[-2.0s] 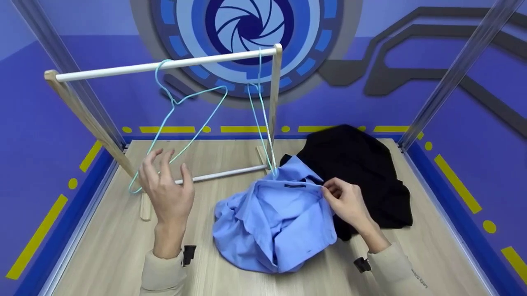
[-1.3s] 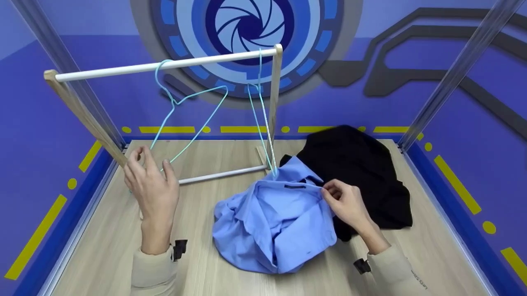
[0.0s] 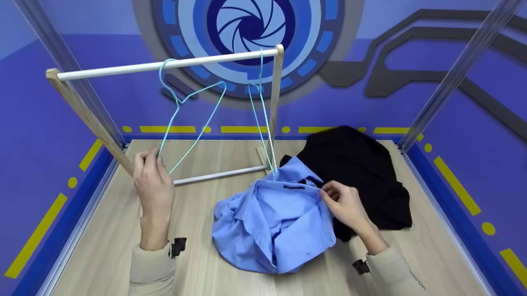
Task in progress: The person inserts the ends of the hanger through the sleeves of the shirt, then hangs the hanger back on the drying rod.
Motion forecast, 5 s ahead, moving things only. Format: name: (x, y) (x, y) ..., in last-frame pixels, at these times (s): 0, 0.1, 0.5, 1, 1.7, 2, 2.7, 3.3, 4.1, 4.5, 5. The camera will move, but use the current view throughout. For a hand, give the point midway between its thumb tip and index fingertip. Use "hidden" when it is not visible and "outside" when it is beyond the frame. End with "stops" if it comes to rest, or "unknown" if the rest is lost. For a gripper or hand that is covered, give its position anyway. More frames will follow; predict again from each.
light blue wire hanger: (183, 127) (183, 127) (183, 125) (184, 126) (186, 127) (193, 132) (202, 145) (204, 150) (192, 150) (191, 152) (201, 158)
left hand: (163, 155) (162, 155) (161, 156) (159, 157) (157, 159) (157, 162) (161, 168) (162, 170) (152, 174) (153, 178) (159, 179)

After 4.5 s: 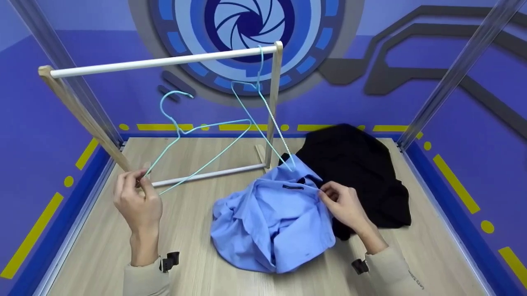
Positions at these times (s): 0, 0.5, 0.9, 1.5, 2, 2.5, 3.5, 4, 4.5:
light blue wire hanger: (189, 151) (199, 157) (202, 161) (211, 167) (222, 172) (228, 178) (245, 189) (254, 192) (259, 194)
left hand: (150, 177) (156, 179) (159, 180) (165, 180) (173, 180) (179, 182) (201, 189) (210, 193) (214, 194)

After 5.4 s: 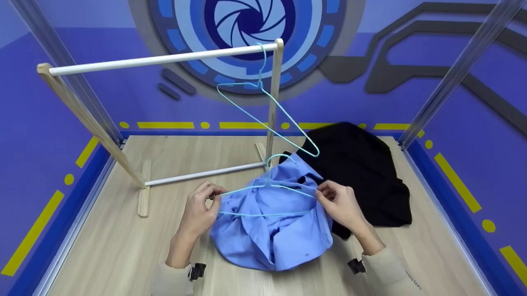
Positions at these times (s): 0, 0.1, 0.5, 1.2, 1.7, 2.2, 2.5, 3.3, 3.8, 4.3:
light blue wire hanger: (268, 197) (269, 198) (274, 200) (277, 202) (277, 201) (278, 201) (277, 201) (280, 200) (283, 200) (285, 200)
left hand: (226, 198) (228, 199) (234, 200) (238, 201) (238, 202) (240, 203) (241, 203) (245, 203) (248, 203) (250, 203)
right hand: (319, 195) (318, 195) (318, 196) (318, 196) (317, 194) (316, 195) (314, 195) (312, 191) (307, 189) (304, 188)

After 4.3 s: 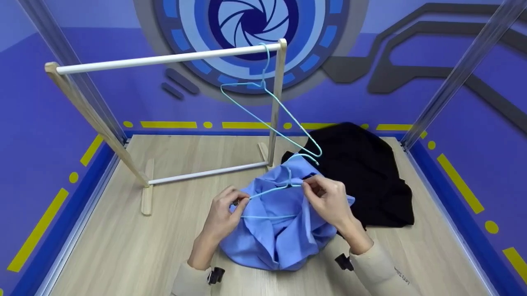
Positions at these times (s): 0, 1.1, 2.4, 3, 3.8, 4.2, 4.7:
light blue wire hanger: (287, 200) (292, 200) (295, 206) (295, 205) (297, 202) (298, 200) (299, 199)
left hand: (253, 202) (259, 202) (262, 205) (263, 204) (250, 194) (240, 191) (252, 206)
right hand: (306, 188) (303, 189) (304, 198) (305, 197) (310, 191) (313, 189) (315, 188)

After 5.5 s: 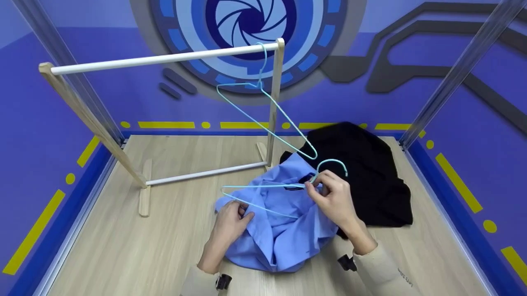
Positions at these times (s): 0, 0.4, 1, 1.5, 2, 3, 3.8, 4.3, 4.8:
left hand: (253, 213) (252, 215) (248, 212) (246, 209) (243, 204) (236, 194) (230, 190) stops

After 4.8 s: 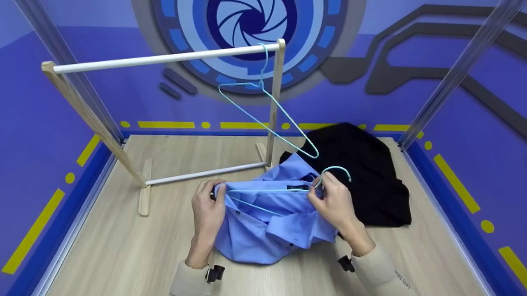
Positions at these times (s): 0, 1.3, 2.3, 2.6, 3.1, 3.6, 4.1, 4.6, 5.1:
left hand: (228, 186) (236, 186) (247, 192) (250, 194) (255, 196) (267, 203) (272, 210) (268, 206) (263, 206)

